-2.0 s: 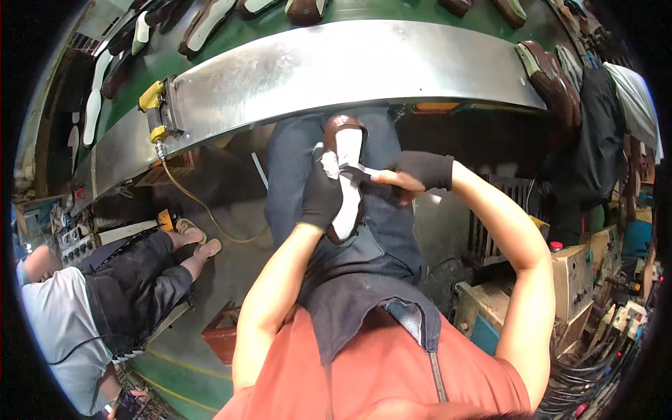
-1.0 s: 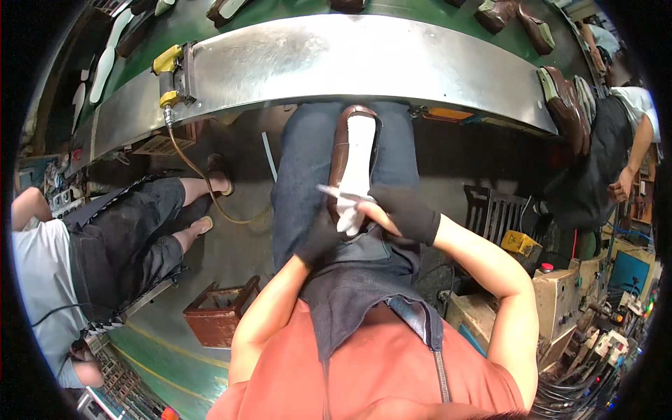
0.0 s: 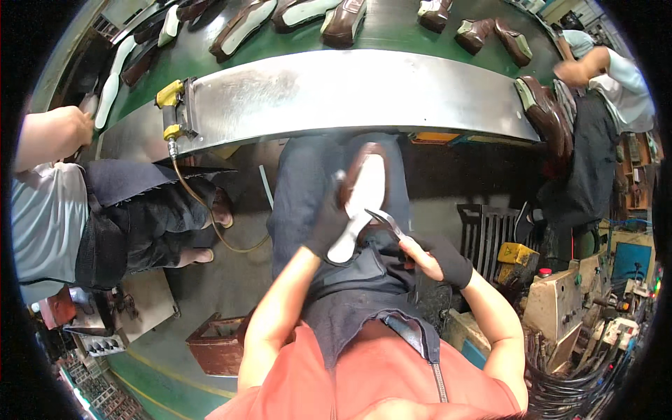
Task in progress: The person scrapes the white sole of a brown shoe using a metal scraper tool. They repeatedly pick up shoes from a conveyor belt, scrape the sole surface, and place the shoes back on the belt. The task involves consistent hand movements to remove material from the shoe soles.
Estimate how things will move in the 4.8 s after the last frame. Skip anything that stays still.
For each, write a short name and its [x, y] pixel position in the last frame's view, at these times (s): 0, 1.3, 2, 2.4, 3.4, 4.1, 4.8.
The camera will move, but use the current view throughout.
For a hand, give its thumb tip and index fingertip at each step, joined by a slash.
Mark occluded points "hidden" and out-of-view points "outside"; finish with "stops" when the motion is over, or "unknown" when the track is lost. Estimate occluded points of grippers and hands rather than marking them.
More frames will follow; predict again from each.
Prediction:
metal scraper tool: [393, 227] [391, 235] [387, 240] [386, 192] [380, 185] [411, 193] [365, 213]
brown shoe with white sole: [359, 199] [359, 193] [360, 194] [358, 196] [349, 4] stops
brown shoe with white sole: [343, 21] [343, 21] [343, 21] [343, 21] [397, 1] [334, 209] [366, 190]
left hand: [354, 199]/[342, 177] [345, 187]/[347, 179] [347, 179]/[346, 171] [368, 212]/[356, 174] [382, 42]/[358, 25] [314, 194]/[309, 159] [332, 152]/[360, 163]
right hand: [401, 243]/[400, 253] [394, 246]/[395, 251] [396, 252]/[404, 255] [392, 204]/[397, 214] [383, 188]/[379, 183] [414, 204]/[394, 219] [366, 221]/[357, 238]

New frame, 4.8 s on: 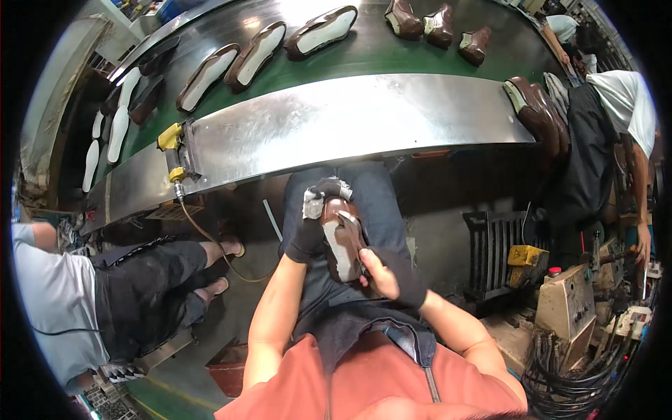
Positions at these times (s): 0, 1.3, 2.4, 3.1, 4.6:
metal scraper tool: [359, 241] [380, 210] [380, 265] [412, 247] [343, 296]
brown shoe with white sole: [343, 237] [348, 233] [351, 234] [348, 238] [342, 212]
left hand: [317, 192]/[348, 195] [348, 240]/[333, 222] [343, 266]/[343, 256] [334, 283]/[318, 251] [337, 230]/[325, 212]
right hand: [361, 250]/[355, 266] [385, 214]/[389, 231] [384, 271]/[394, 282] [418, 258]/[418, 269] [363, 286]/[372, 278]

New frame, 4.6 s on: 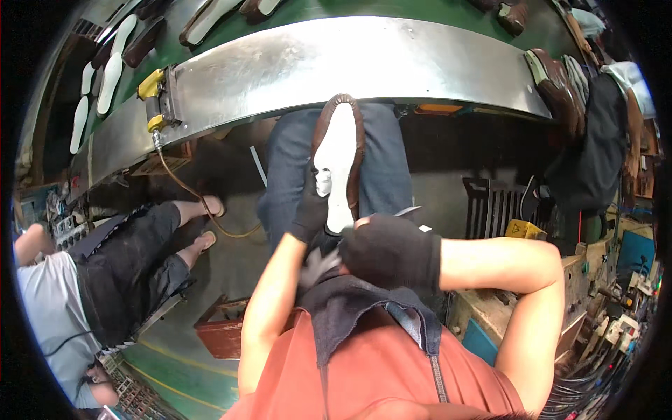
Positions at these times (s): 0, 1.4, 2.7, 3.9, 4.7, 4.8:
metal scraper tool: [334, 259] [386, 176] [366, 153] [354, 188] hidden hidden
brown shoe with white sole: [338, 163] [345, 174] [298, 1] stops
brown shoe with white sole: hidden hidden outside [336, 179] [346, 260] [347, 261]
left hand: [330, 183]/[319, 162] [356, 196]/[336, 157] [376, 2]/outside [312, 106]/[348, 121] [325, 205]/[353, 217] [326, 206]/[354, 218]
right hand: [358, 249]/[368, 240] [391, 195]/[393, 216] [366, 156]/[363, 173] [364, 187]/[349, 210] [379, 304]/[379, 283] [380, 303]/[380, 283]

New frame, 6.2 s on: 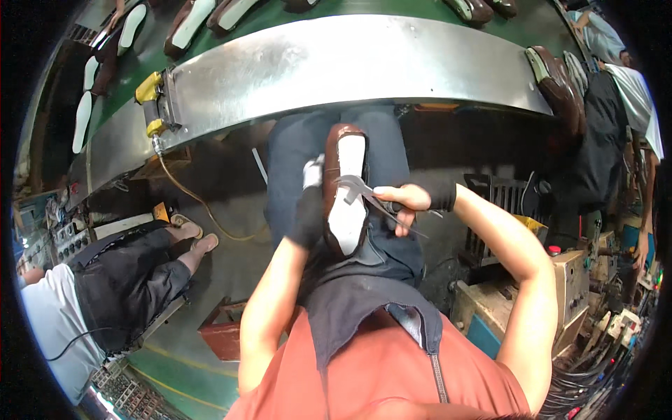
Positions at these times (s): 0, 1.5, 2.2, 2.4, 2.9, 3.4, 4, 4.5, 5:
metal scraper tool: [373, 197] [373, 229] [387, 236] [419, 221] [393, 199] [385, 202] [385, 196] [401, 193] [390, 207]
brown shoe with white sole: [345, 189] [345, 187] [347, 194] [303, 212] [369, 171] [358, 162] [362, 170] stops
left hand: [329, 180]/[336, 168] [348, 224]/[338, 210] [331, 255]/[313, 215] [268, 230]/[244, 196] [363, 203]/[336, 166] [347, 186]/[322, 160] [334, 153]/[354, 148] [358, 170]/[341, 149] [343, 159]/[347, 155]
right hand: [376, 191]/[386, 202] [382, 242]/[386, 242] [404, 247]/[412, 245] [430, 239]/[436, 243] [399, 206]/[405, 214] [394, 207]/[410, 220] [394, 206]/[395, 214] [405, 207]/[413, 209] [401, 225]/[412, 221]

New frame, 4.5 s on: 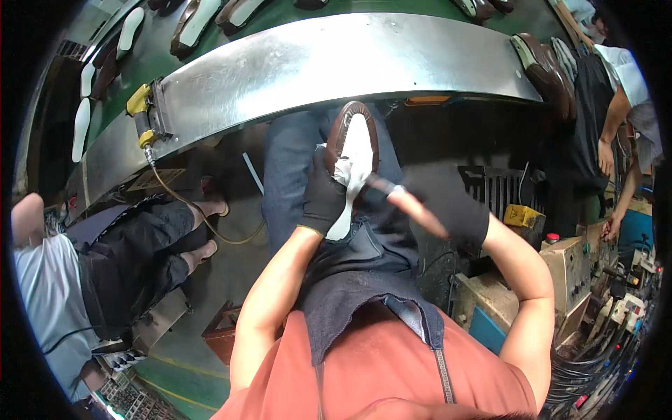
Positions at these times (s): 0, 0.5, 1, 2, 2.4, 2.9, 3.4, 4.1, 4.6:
metal scraper tool: [386, 188] [379, 203] [371, 176] [363, 141] [374, 159] [389, 186] [363, 220] [335, 190] hidden
brown shoe with white sole: [350, 168] [348, 170] [345, 178] outside outside outside outside outside hidden
brown shoe with white sole: hidden hidden hidden outside [315, 27] [336, 223] [339, 205] [322, 186] [340, 268]
left hand: [345, 168]/[327, 147] [329, 157]/[334, 153] [362, 201]/[338, 154] outside [268, 65]/[271, 56] [338, 224]/[327, 175] [344, 178]/[336, 148] [289, 135]/[333, 140] [289, 239]/[345, 217]
right hand: [390, 202]/[400, 203] [390, 220]/[402, 216] [383, 190]/[386, 202] [368, 139]/[361, 149] [365, 164]/[363, 179] [394, 204]/[381, 219] [371, 236]/[357, 252] [344, 199]/[331, 222] [375, 302]/[373, 286]

